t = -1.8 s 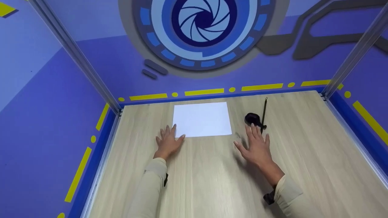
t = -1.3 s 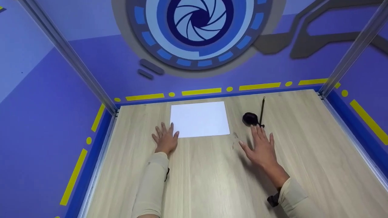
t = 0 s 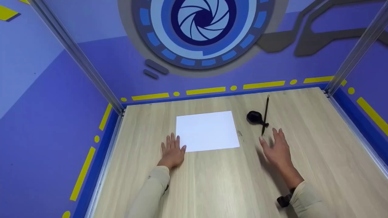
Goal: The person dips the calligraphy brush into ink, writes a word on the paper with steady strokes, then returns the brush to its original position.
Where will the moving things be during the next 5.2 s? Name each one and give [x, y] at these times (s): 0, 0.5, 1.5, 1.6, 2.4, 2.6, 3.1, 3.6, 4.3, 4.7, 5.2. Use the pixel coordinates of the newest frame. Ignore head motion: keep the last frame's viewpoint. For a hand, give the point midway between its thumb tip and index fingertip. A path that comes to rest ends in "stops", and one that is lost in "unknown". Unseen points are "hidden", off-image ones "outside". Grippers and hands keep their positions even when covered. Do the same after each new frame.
right hand: [269, 135] [276, 126] [271, 115] [271, 116] [269, 119] [269, 119] [268, 119] stops

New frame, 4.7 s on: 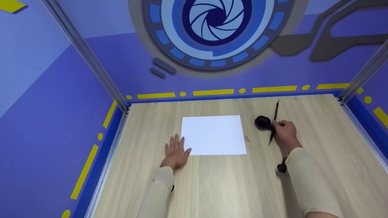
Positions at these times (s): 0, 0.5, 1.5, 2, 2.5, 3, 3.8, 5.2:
dark calligraphy brush: [274, 122] [274, 122] [283, 118] [295, 118] [300, 118] [298, 119] [301, 121] [291, 127]
right hand: [275, 126] [275, 126] [282, 122] [293, 122] [295, 123] [294, 123] [293, 121] [283, 127]

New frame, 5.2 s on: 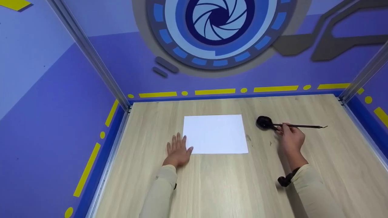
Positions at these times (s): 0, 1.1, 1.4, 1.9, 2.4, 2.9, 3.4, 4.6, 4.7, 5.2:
dark calligraphy brush: [293, 126] [284, 125] [282, 127] [292, 123] [294, 124] [293, 123] [292, 125] [302, 122] [303, 121] [299, 122]
right hand: [285, 126] [278, 125] [276, 128] [283, 124] [286, 125] [286, 123] [284, 126] [293, 122] stops

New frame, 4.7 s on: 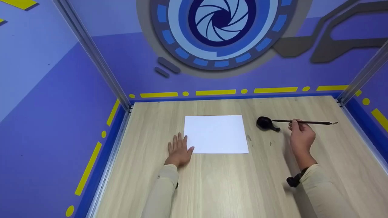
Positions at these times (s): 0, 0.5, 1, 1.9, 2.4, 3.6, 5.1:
dark calligraphy brush: [303, 122] [299, 122] [299, 122] [300, 123] [301, 123] [293, 126] [241, 122]
right hand: [294, 123] [291, 123] [292, 122] [292, 123] [293, 123] [283, 126] [239, 123]

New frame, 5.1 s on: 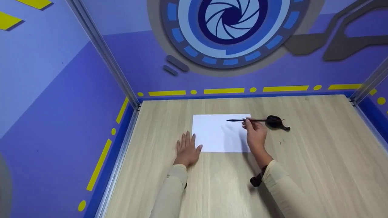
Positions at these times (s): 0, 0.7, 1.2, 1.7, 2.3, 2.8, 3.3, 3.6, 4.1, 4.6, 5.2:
dark calligraphy brush: [250, 121] [232, 119] [230, 119] [225, 119] [219, 121] [217, 122] [216, 122] [216, 122] [217, 120] [228, 118] [230, 120]
right hand: [248, 122] [227, 120] [225, 120] [220, 120] [215, 122] [214, 123] [213, 124] [213, 125] [215, 125] [224, 123] [226, 124]

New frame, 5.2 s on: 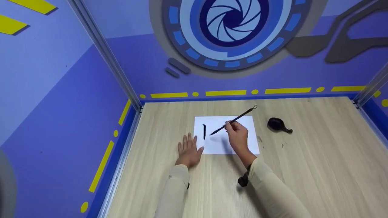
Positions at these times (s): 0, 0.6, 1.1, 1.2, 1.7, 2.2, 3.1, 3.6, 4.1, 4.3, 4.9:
dark calligraphy brush: [232, 122] [232, 122] [233, 122] [233, 122] [225, 123] [219, 125] [220, 122] [223, 121] [227, 120] stops
right hand: [228, 126] [228, 125] [229, 124] [228, 124] [220, 125] [216, 126] [217, 128] [220, 126] [223, 124] stops

